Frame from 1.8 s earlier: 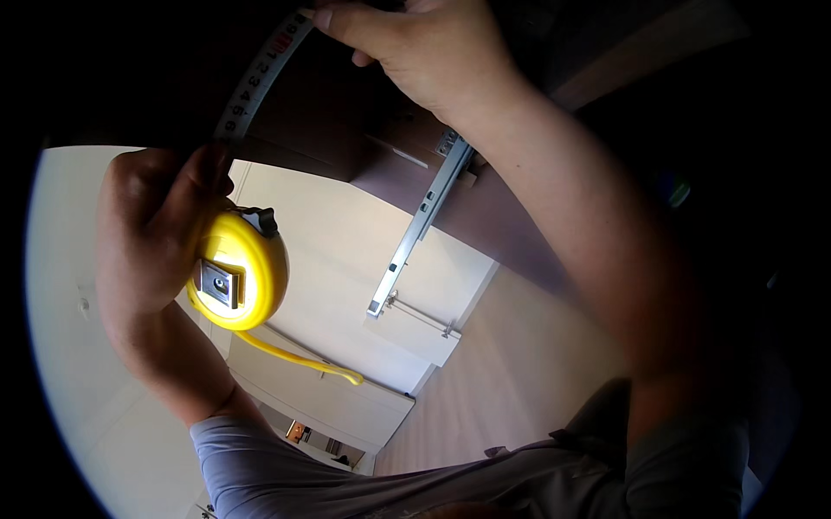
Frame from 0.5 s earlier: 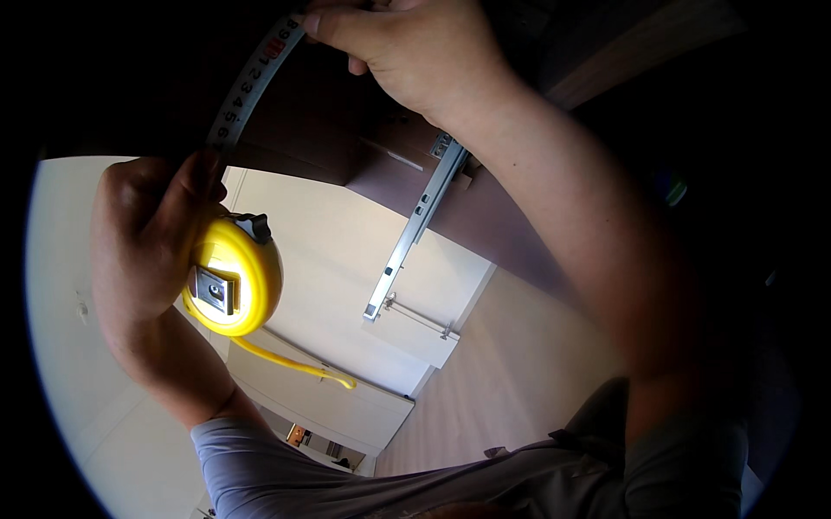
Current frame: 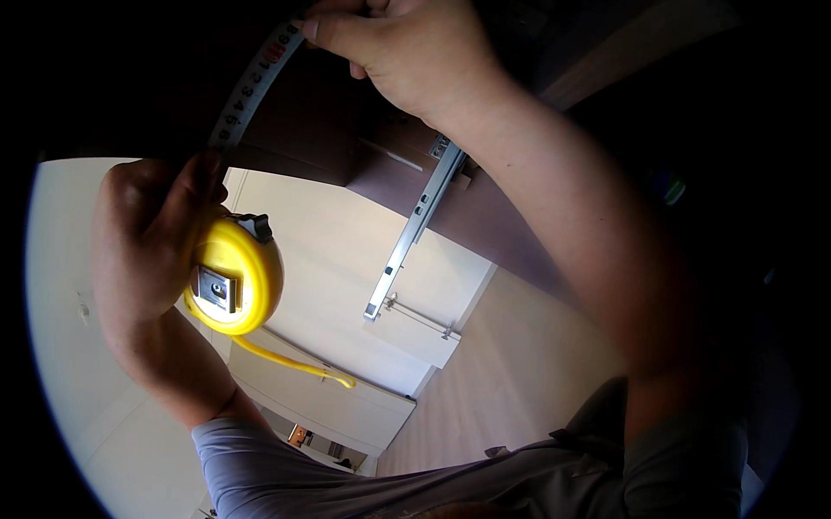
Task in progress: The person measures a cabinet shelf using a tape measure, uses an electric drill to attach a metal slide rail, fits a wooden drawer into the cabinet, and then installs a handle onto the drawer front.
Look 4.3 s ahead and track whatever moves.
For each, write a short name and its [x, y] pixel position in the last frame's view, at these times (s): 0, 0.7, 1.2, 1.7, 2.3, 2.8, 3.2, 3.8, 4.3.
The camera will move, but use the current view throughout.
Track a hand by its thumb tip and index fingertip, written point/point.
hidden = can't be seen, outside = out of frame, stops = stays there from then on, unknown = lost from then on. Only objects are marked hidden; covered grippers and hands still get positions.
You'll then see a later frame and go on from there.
yellow tape measure: [234, 275] [230, 277] [222, 280] [222, 272] [239, 277] [293, 318] [393, 434] [572, 333] [592, 176]
wooden pencil: hidden hidden hidden hidden hidden hidden outside [769, 237] [763, 247]
left hand: [199, 160]/[204, 178] [206, 158]/[207, 191] [190, 159]/[194, 184] [191, 155]/[191, 177] [218, 163]/[219, 197] [269, 241]/[269, 260] [415, 410]/[413, 403] [557, 283]/[564, 277] [551, 144]/[554, 155]
right hand: [325, 19]/[324, 29] [322, 19]/[323, 29] [316, 11]/[317, 24] [307, 13]/[310, 26] [310, 42]/[317, 41] outside [297, 26]/[292, 16] [784, 286]/[769, 239] [787, 295]/[775, 266]

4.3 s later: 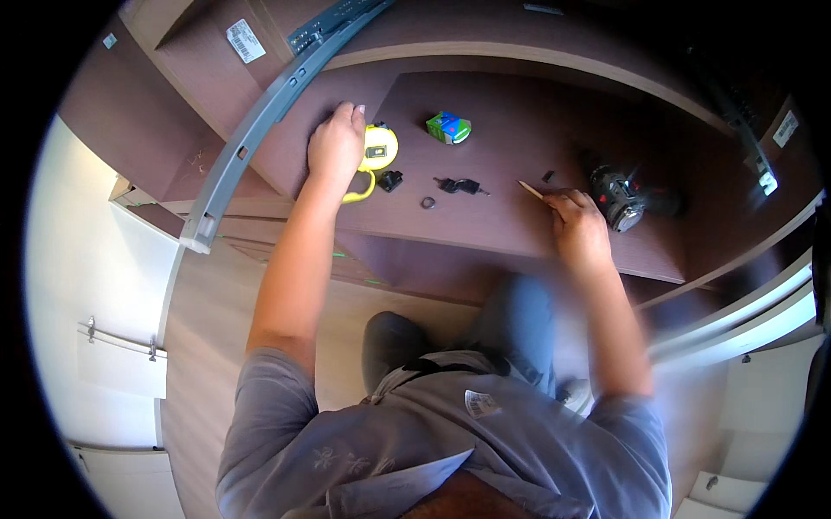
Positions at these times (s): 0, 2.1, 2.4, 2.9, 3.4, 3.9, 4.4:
yellow tape measure: [375, 147] [422, 141] stops
wooden pencil: [535, 192] [544, 213] [544, 213] hidden hidden hidden hidden
blue cordless driver with red bit: hidden hidden [679, 290] [533, 220] [529, 221] [519, 216] [519, 216]
left hand: [362, 110]/[353, 121] [415, 179]/[413, 176] [433, 180]/[429, 176] [427, 178]/[423, 174] [439, 211]/[444, 194] [431, 212]/[436, 182] [403, 208]/[399, 182]

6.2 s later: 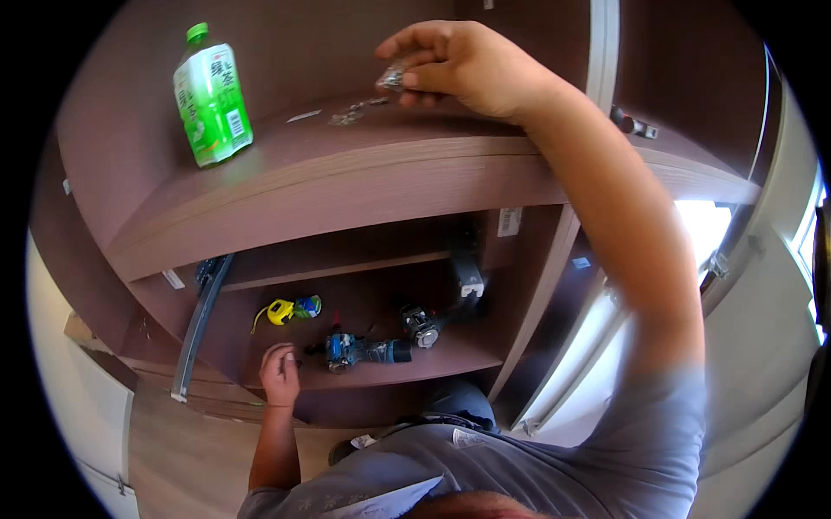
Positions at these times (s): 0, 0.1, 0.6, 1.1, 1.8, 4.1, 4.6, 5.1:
blue cordless driver with red bit: [345, 350] [345, 350] [345, 350] [345, 350] [345, 350] [346, 345] [369, 354] [403, 382]
small clear bag of screws: [392, 79] [390, 82] [387, 97] [385, 87] [418, 100] hidden hidden hidden
left hand: [288, 354]/[288, 349] [301, 352]/[302, 347] [299, 91]/[309, 69] [379, 64]/[388, 78] [368, 102]/[358, 94] [203, 219]/[212, 191] [280, 360]/[285, 356] [318, 378]/[324, 377]
right hand: [405, 77]/[384, 58] [407, 80]/[382, 61] [392, 83]/[394, 86] [399, 72]/[395, 58] [419, 84]/[422, 82] [371, 354]/[364, 337] [386, 383]/[374, 355] [408, 409]/[400, 393]

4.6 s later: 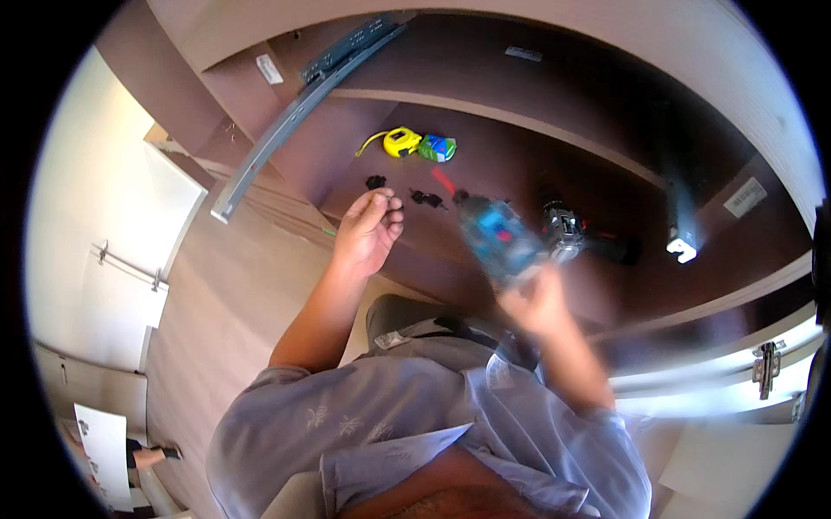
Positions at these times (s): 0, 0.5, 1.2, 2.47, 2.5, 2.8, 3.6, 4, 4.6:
blue cordless driver with red bit: [500, 243] [516, 295] [538, 314] [576, 330] [576, 328] [575, 327] [589, 334] [582, 317] [576, 329]
small metal lock strike bracket: [504, 202] [504, 202] [504, 202] [510, 181] [513, 183] [495, 202] [440, 260] [410, 290] hidden
small silver screw: hidden [427, 246] [454, 259] hidden hidden hidden hidden hidden hidden
left hand: [377, 198]/[386, 196] [415, 238]/[423, 239] [444, 254]/[450, 256] [501, 202]/[501, 198] [501, 203]/[501, 199] [505, 205]/[501, 203] [492, 236]/[498, 231] [409, 285]/[420, 279] [390, 191]/[404, 178]
right hand: [494, 283]/[500, 243] [498, 323]/[501, 300] [514, 339]/[521, 313] [540, 344]/[552, 309] [542, 343]/[554, 308] [548, 341]/[550, 313] [566, 353]/[570, 325] [555, 339]/[557, 315] [551, 341]/[548, 313]

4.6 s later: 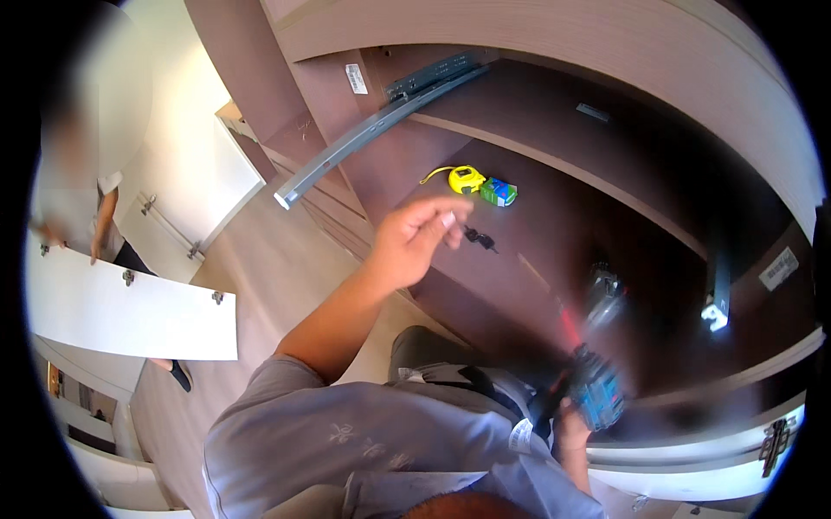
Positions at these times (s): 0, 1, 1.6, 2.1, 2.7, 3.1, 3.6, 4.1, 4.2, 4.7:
blue cordless driver with red bit: [593, 389] [580, 351] [595, 228] [567, 225] [573, 221] [563, 202] [556, 195] [559, 191] [561, 190] [555, 194]
small metal lock strike bracket: hidden [535, 99] [555, 96] [516, 65] outside outside outside outside outside outside
small silver screw: hidden [551, 231] [577, 87] [602, 104] [609, 84] [587, 81] [581, 78] stops
left hand: [447, 215]/[462, 206] [531, 94]/[536, 86] [541, 97]/[550, 92] [509, 72]/[511, 62] [499, 11]/[504, 14] [509, 6]/[504, 15] [505, 1]/[500, 17] outside/[513, 14] outside/[514, 13] [535, 1]/[528, 12]
right hand: [566, 400]/[570, 373] [540, 359]/[562, 318] [540, 219]/[571, 193] [527, 214]/[547, 182] [533, 211]/[549, 178] [530, 200]/[541, 162] [519, 196]/[533, 160] [525, 191]/[539, 157] [528, 189]/[541, 156] [519, 195]/[533, 164]

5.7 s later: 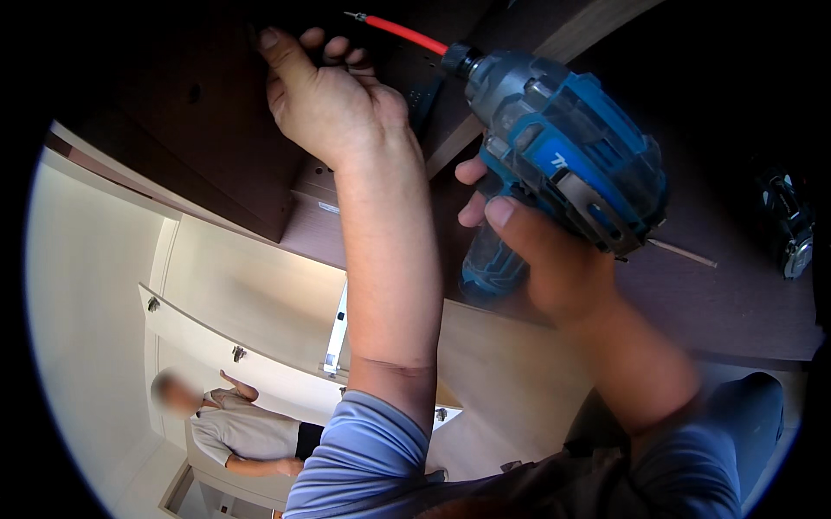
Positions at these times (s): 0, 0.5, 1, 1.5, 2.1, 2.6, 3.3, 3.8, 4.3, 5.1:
blue cordless driver with red bit: [564, 151] [538, 145] [523, 136] [522, 127] [535, 130] [528, 126] [536, 122] [541, 118] [580, 163] [642, 206]
small metal lock strike bracket: [249, 40] [252, 38] [262, 38] [269, 43] [274, 39] [262, 39] [274, 34] [283, 29] [310, 20] [310, 20]
small silver screw: [353, 14] [282, 28] [268, 36] [271, 26] [274, 27] [254, 31] [278, 19] [289, 11] hidden hidden
right hand: [497, 208]/[496, 138] [456, 219]/[453, 159] [450, 212]/[445, 160] [449, 203]/[439, 147] [465, 210]/[449, 142] [461, 211]/[436, 138] [468, 204]/[444, 141] [469, 185]/[445, 121] [498, 226]/[485, 138] [563, 266]/[554, 160]

